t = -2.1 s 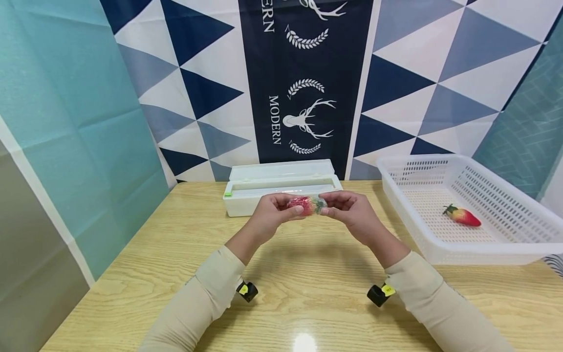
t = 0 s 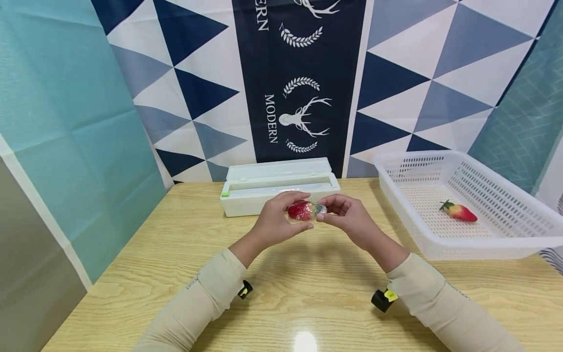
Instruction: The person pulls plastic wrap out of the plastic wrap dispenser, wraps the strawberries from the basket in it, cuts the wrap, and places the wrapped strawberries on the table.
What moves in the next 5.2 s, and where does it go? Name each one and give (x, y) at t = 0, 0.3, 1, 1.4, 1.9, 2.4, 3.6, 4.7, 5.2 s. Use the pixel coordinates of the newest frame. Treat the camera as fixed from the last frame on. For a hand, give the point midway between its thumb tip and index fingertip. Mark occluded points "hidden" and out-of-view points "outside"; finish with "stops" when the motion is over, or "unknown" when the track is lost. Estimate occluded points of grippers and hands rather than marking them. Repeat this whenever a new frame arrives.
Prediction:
plastic-wrapped strawberry: (305, 210) (306, 211) (305, 215) (304, 215) (303, 215) (303, 216) (283, 216) (233, 224) (213, 224)

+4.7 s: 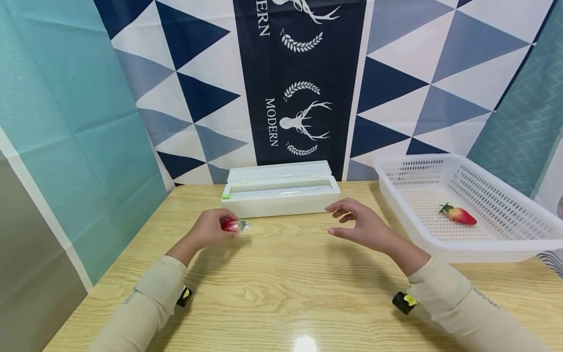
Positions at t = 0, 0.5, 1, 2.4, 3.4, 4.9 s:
plastic-wrapped strawberry: (234, 226) (214, 226) (208, 222) (206, 224) hidden hidden
left hand: (246, 228) (224, 227) (213, 224) (242, 190) (247, 190) (246, 178)
right hand: (337, 221) (338, 223) (337, 224) (339, 184) (333, 187) (331, 181)

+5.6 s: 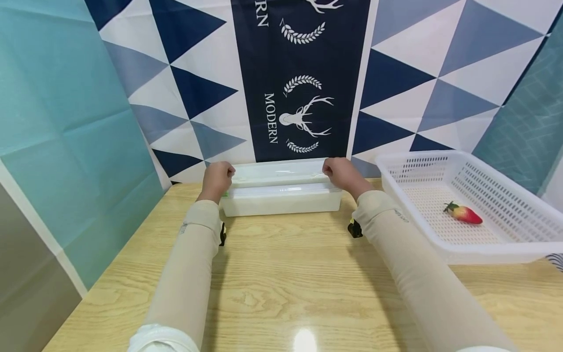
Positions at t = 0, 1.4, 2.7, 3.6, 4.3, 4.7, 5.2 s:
clear plastic wrap sheet: (280, 179) (281, 169) (281, 161) (281, 153) (281, 147) (280, 145) (281, 141)
left hand: (242, 172) (236, 156) (228, 138) (225, 122) (222, 109) (218, 103) (216, 96)
right hand: (335, 172) (344, 151) (353, 132) (356, 119) (359, 105) (357, 96) (360, 88)

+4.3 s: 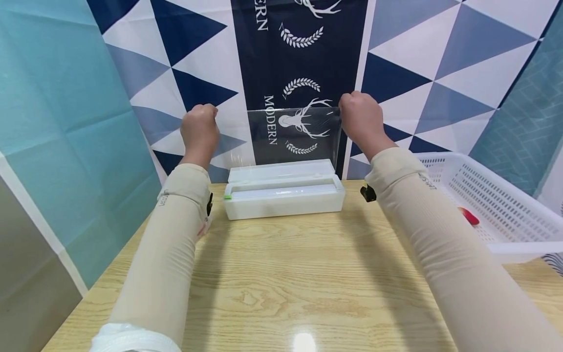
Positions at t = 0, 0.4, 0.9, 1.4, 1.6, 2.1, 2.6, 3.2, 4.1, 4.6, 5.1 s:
clear plastic wrap sheet: (281, 149) (279, 146) (280, 143) (279, 138) (279, 136) (280, 131) (279, 134) (281, 162) (286, 229) (288, 248) (288, 253)
left hand: (223, 111) (218, 105) (216, 99) (212, 90) (211, 87) (209, 78) (202, 86) (205, 141) (234, 265) (238, 298) (239, 308)
right hand: (356, 107) (354, 98) (357, 91) (361, 82) (361, 79) (366, 71) (366, 77) (378, 125) (368, 250) (371, 285) (372, 299)

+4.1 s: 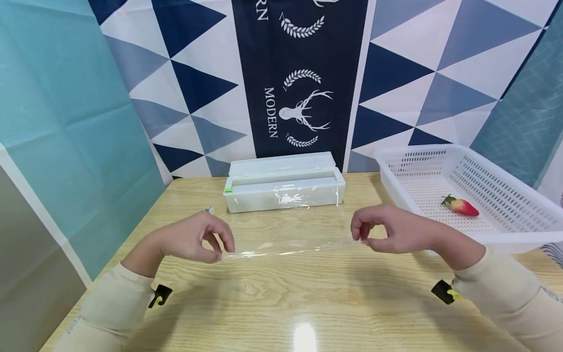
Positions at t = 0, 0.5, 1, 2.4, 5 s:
clear plastic wrap sheet: (287, 221) (289, 240) (289, 245) (293, 245) (294, 246)
left hand: (235, 256) (240, 289) (240, 299) (296, 294) (314, 301)
right hand: (369, 242) (371, 277) (373, 290) (384, 288) unknown

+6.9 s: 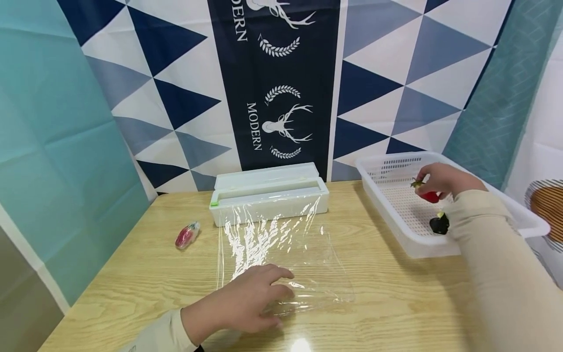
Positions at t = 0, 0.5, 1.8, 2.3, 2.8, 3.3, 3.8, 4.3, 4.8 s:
red and yellow strawberry: (428, 192) (426, 186) (379, 201) (350, 216) (307, 238) (277, 261) (274, 269) (279, 275) (281, 274)
clear plastic wrap sheet: (279, 253) (279, 253) (279, 253) (279, 253) (279, 253) (279, 253) (279, 253) (279, 253) (263, 253)
left hand: (296, 312) (295, 312) (294, 313) (294, 313) (292, 310) (291, 309) (285, 311) (276, 306) (250, 320)
right hand: (425, 189) (422, 184) (378, 203) (349, 220) (314, 247) (290, 266) (285, 276) (284, 283) (303, 271)

